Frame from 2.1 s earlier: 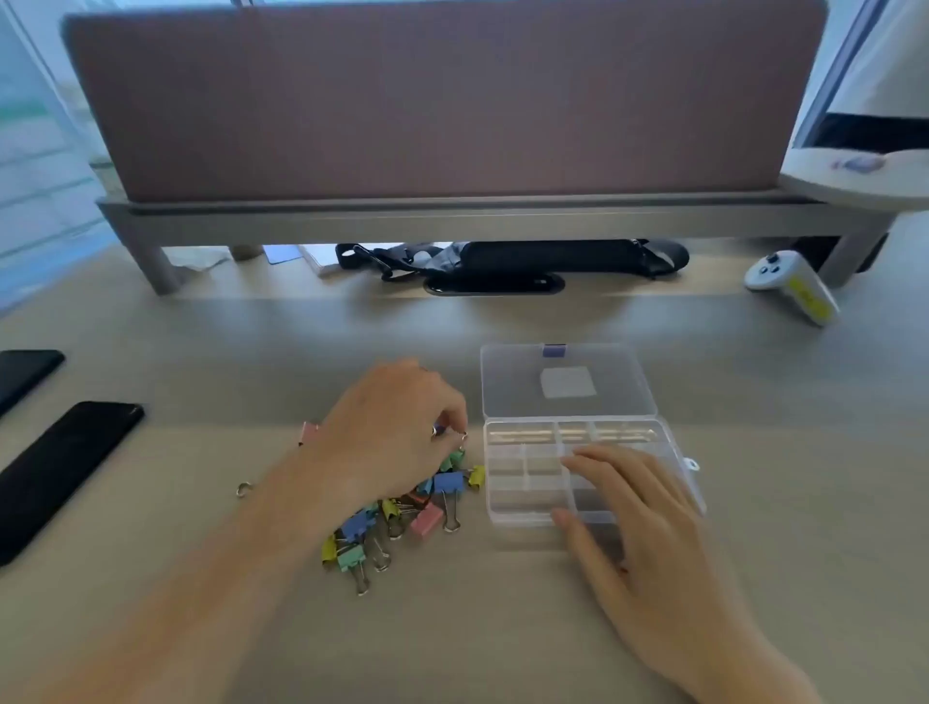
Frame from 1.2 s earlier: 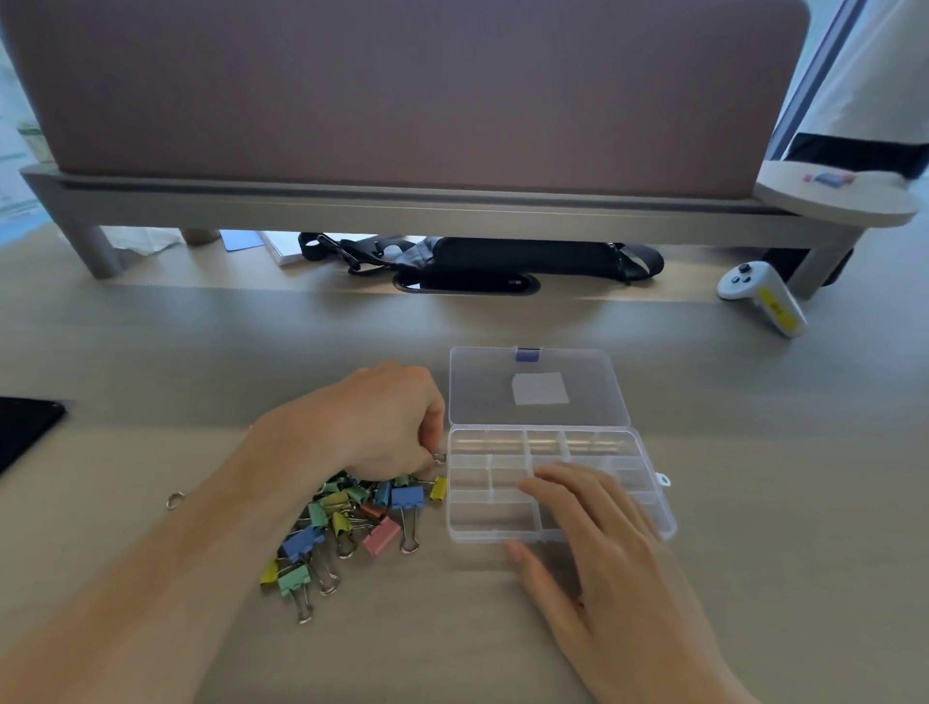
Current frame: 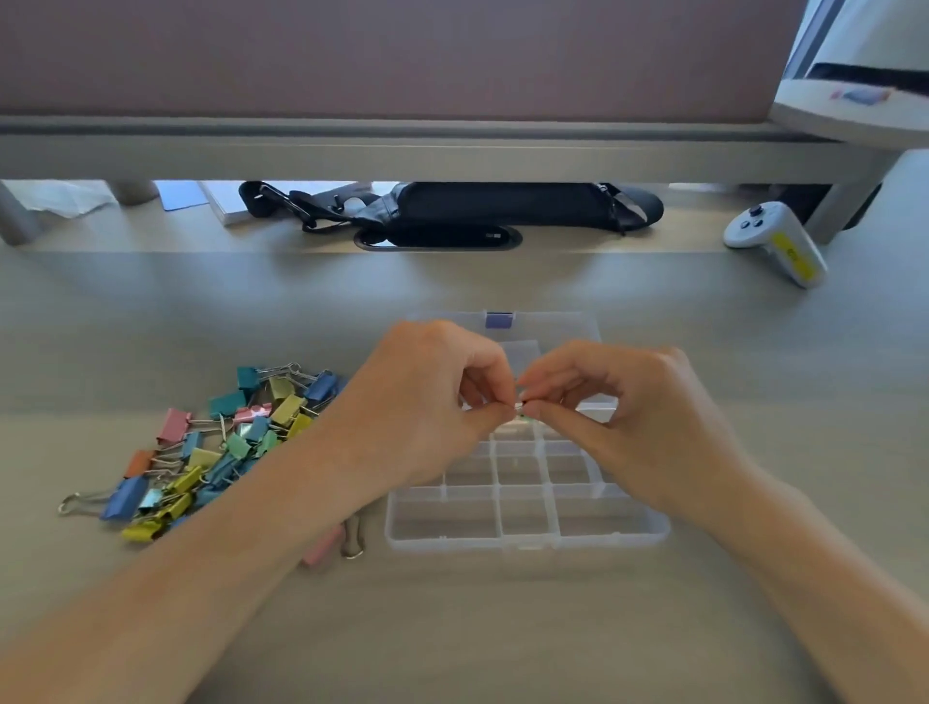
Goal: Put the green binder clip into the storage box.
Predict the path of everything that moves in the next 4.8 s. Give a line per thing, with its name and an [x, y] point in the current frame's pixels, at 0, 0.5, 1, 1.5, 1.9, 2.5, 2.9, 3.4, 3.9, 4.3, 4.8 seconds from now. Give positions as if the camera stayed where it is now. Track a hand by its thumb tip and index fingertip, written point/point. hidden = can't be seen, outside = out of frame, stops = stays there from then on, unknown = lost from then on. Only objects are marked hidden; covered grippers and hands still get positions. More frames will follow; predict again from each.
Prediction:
left hand: [515, 413]/[520, 413] [512, 409]/[512, 413] [515, 411]/[508, 421] [354, 376]/[357, 385] [345, 463]/[368, 449] [365, 394]/[385, 386] [519, 397]/[514, 397] [518, 424]/[511, 416] [511, 421]/[504, 416] [519, 430]/[526, 423] [509, 417]/[522, 419]
right hand: [530, 412]/[526, 392] [545, 415]/[535, 415] [541, 424]/[527, 438] [536, 426]/[525, 440] [534, 426]/[522, 437] [537, 429]/[525, 441] [534, 427]/[525, 437] [545, 429]/[524, 433] [553, 422]/[523, 426] [566, 398]/[528, 391] [573, 395]/[533, 373]

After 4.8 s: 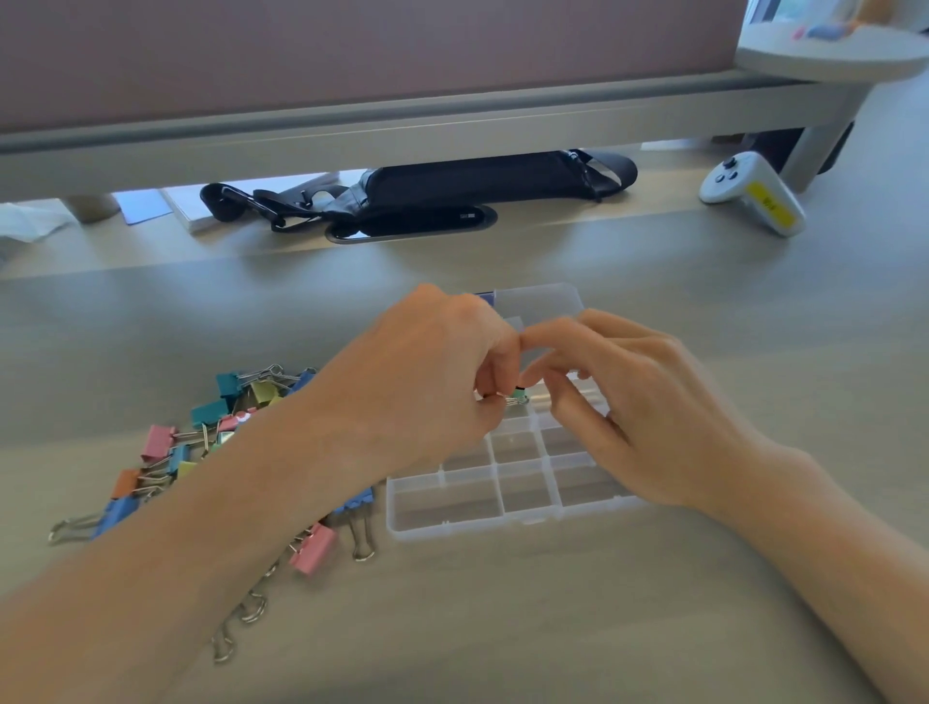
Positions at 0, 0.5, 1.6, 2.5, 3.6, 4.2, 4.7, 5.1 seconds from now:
yellow binder clip: [377, 468] [377, 468] [377, 468] [376, 473] [519, 402] [520, 399] [513, 398] [514, 391]
left hand: [495, 396]/[508, 397] [492, 379]/[509, 351] [363, 472]/[383, 455] [381, 477]/[367, 466] [513, 398]/[523, 397] [523, 399]/[512, 390] [518, 399]/[512, 385] [510, 388]/[505, 375]
right hand: [556, 367]/[515, 349] [551, 383]/[527, 328] [533, 394]/[511, 412] [535, 392]/[509, 412] [543, 395]/[510, 403] [536, 396]/[533, 387] [530, 401]/[521, 409] [523, 398]/[516, 414]

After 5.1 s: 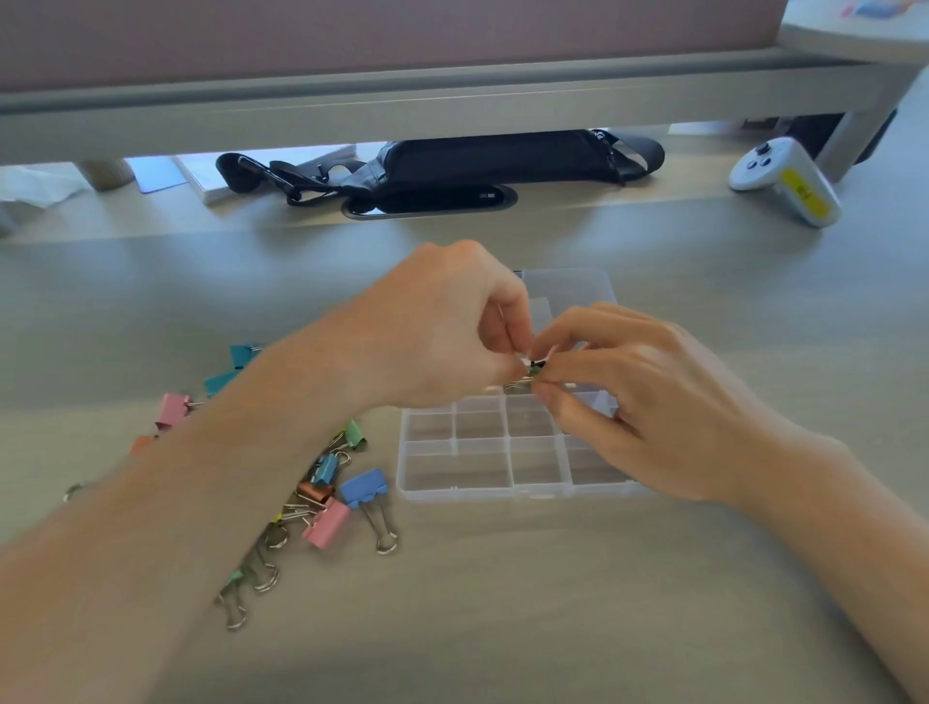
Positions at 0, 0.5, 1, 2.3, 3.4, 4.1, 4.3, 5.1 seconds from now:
yellow binder clip: [534, 373] [530, 379] [506, 394] stops
blue binder clip: [325, 469] [325, 469] [327, 458] hidden hidden [484, 410] stops
left hand: [531, 370]/[526, 356] [320, 464]/[339, 449] [342, 485]/[345, 439] [501, 407]/[506, 417] [503, 405]/[500, 383] [452, 403]/[502, 392] [446, 406]/[485, 405] [288, 400]/[314, 399]
right hand: [544, 380]/[534, 397] [540, 387]/[541, 405] [520, 404]/[520, 419] [526, 405]/[506, 410] [525, 406]/[512, 415] [519, 404]/[508, 423] stops

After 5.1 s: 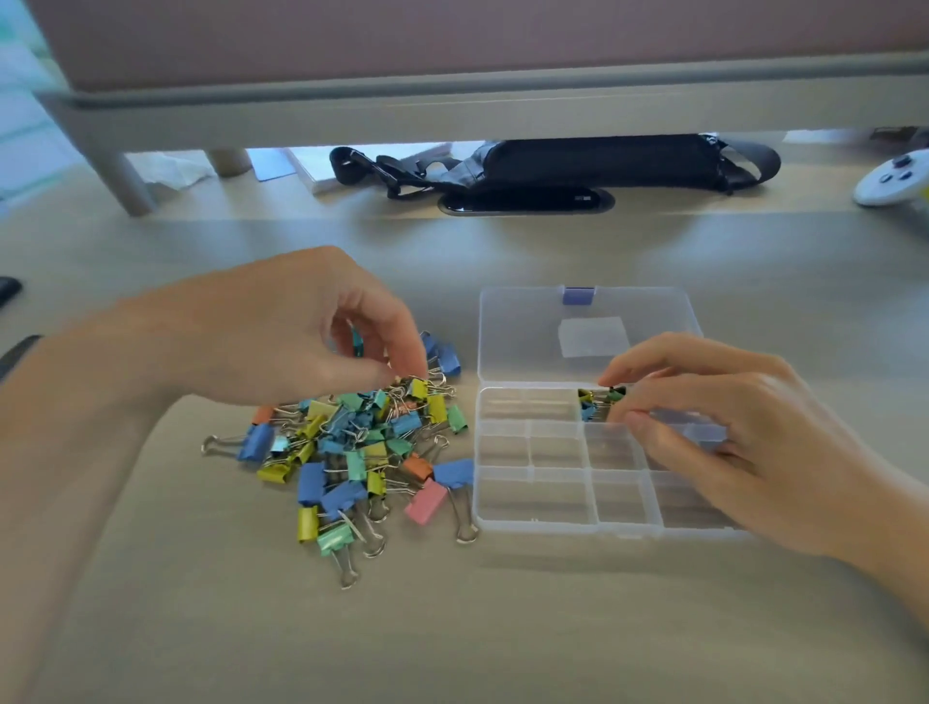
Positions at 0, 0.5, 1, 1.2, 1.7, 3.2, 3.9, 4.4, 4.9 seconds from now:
yellow binder clip: [437, 409] [437, 409] [438, 403] [435, 403] [564, 368] [623, 399] [626, 409] [637, 419] [628, 411]
left hand: [408, 381]/[436, 382] [420, 439]/[433, 403] [455, 420]/[447, 390] [447, 417]/[446, 395] [580, 393]/[572, 357] [617, 406]/[637, 399] [619, 397]/[633, 399] [638, 406]/[632, 395] [617, 421]/[620, 397]
right hand: [632, 409]/[611, 428] [633, 408]/[604, 429] [629, 414]/[608, 430] [630, 412]/[608, 430] [633, 411]/[611, 429] [638, 403]/[608, 406] [663, 393]/[647, 384] [655, 396]/[645, 388] [631, 419]/[631, 412]

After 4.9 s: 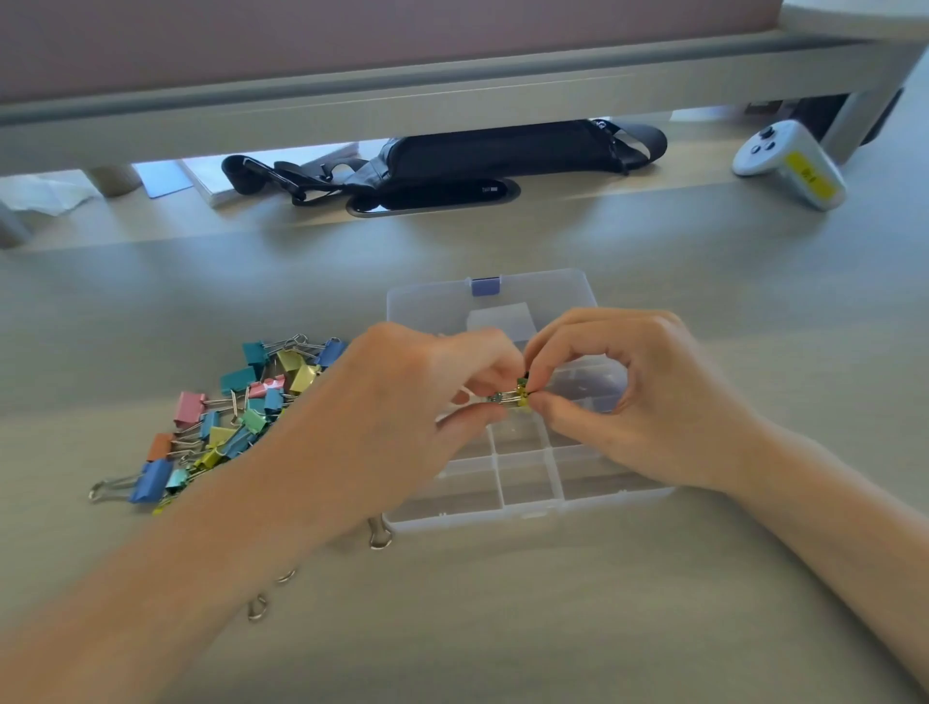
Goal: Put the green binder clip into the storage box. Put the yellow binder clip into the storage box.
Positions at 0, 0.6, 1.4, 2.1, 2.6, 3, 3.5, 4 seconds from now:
yellow binder clip: [521, 395] [521, 396] [496, 385] stops
yellow binder clip: hidden hidden hidden [329, 403] [345, 339] [399, 326] [487, 354] [507, 406]
left hand: [513, 406]/[515, 383] [488, 400]/[517, 394] [411, 354]/[442, 326] [340, 409]/[347, 392] [334, 337]/[345, 343] [379, 321]/[401, 314] [466, 359]/[466, 364] [363, 425]/[364, 408]
right hand: [535, 401]/[532, 395] [547, 396]/[541, 399] [530, 370]/[519, 352] [516, 489]/[507, 361] [527, 455]/[516, 352] [545, 377]/[528, 342] [509, 352]/[507, 332] [511, 398]/[493, 371]

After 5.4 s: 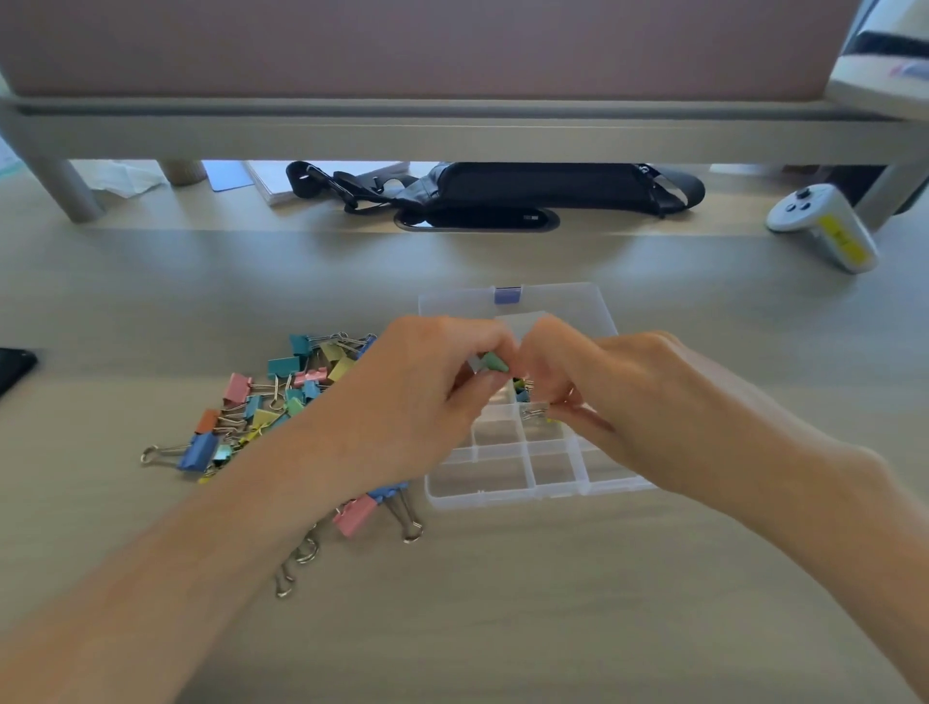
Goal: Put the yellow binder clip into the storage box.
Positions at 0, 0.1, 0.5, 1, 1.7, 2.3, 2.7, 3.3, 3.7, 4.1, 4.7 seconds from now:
green binder clip: [493, 361] [498, 363] hidden hidden [497, 328] [544, 396] [525, 419] stops
left hand: [500, 379]/[525, 380] [493, 372]/[528, 384] [537, 412]/[552, 408] [525, 403]/[541, 401] [502, 341]/[516, 332] [545, 400]/[547, 382] [525, 405]/[544, 403] [521, 399]/[540, 385] [507, 404]/[547, 396] [503, 397]/[544, 387] [335, 403]/[342, 384]
right hand: [568, 403]/[547, 371] [556, 400]/[556, 359] [548, 407]/[560, 378] [583, 428]/[566, 429] [576, 433]/[553, 427] [573, 405]/[569, 398] [576, 415]/[568, 400] [567, 421]/[547, 431] stops

